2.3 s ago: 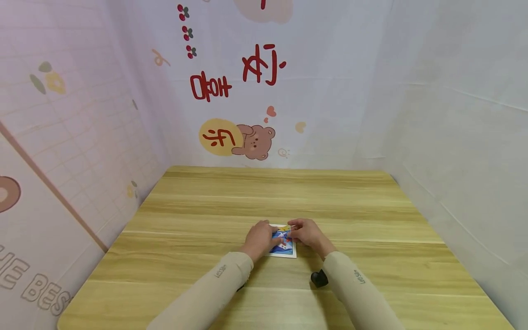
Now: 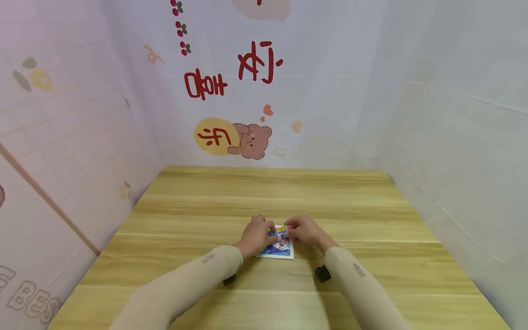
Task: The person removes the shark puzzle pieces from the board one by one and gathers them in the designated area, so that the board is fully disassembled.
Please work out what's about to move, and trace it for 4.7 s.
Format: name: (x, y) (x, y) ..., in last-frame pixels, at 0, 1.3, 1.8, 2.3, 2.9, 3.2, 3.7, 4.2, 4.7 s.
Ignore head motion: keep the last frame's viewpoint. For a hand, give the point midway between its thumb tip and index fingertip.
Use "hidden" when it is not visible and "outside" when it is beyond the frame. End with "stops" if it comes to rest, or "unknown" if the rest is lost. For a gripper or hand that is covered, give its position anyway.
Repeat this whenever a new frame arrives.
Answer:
yellow and light blue corner puzzle piece: (284, 230) (301, 222) (300, 224) (300, 224) (300, 224) (300, 225) hidden hidden hidden
left hand: (277, 239) (276, 239) (276, 239) (276, 239) (271, 237) stops
right hand: (285, 232) (303, 223) (302, 225) (303, 226) (304, 225) (303, 225) (282, 228) (279, 236) (279, 235)

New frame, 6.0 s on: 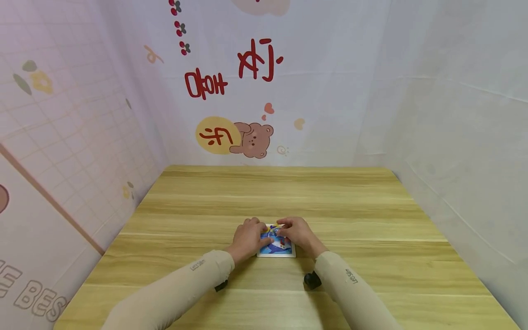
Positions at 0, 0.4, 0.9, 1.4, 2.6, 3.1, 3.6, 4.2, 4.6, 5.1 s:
yellow and blue shark-fin puzzle piece: (275, 228) (274, 228) (276, 228) (282, 223) (317, 217) (319, 222) stops
right hand: (277, 229) (277, 229) (278, 228) (284, 223) (320, 219) (322, 223) (323, 224) (323, 224) (317, 221) (287, 224)

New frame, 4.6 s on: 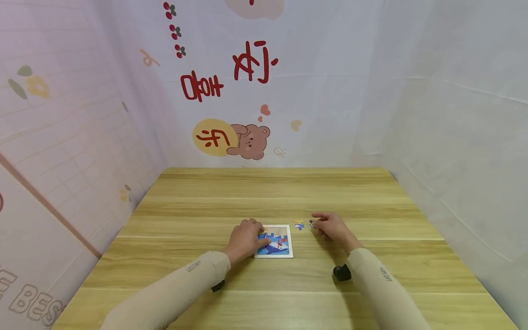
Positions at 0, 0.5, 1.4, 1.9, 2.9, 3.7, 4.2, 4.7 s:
right hand: (314, 221) (284, 225) (267, 233) (267, 234) (266, 235) (267, 233) (264, 229) (262, 227)

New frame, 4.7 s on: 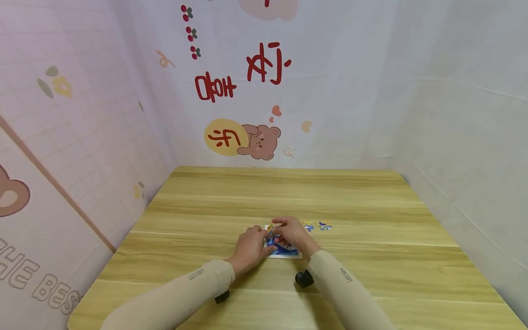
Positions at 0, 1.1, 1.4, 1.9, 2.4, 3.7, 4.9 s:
yellow and dark blue corner puzzle piece: (271, 229) (293, 218) (305, 215) (329, 213) (343, 221) (343, 226) (342, 226)
left hand: (272, 248) (272, 248) (273, 248) (273, 248) (273, 248) (273, 247) (284, 246)
right hand: (272, 227) (297, 216) (308, 213) (334, 211) (347, 220) (348, 225) (297, 240)

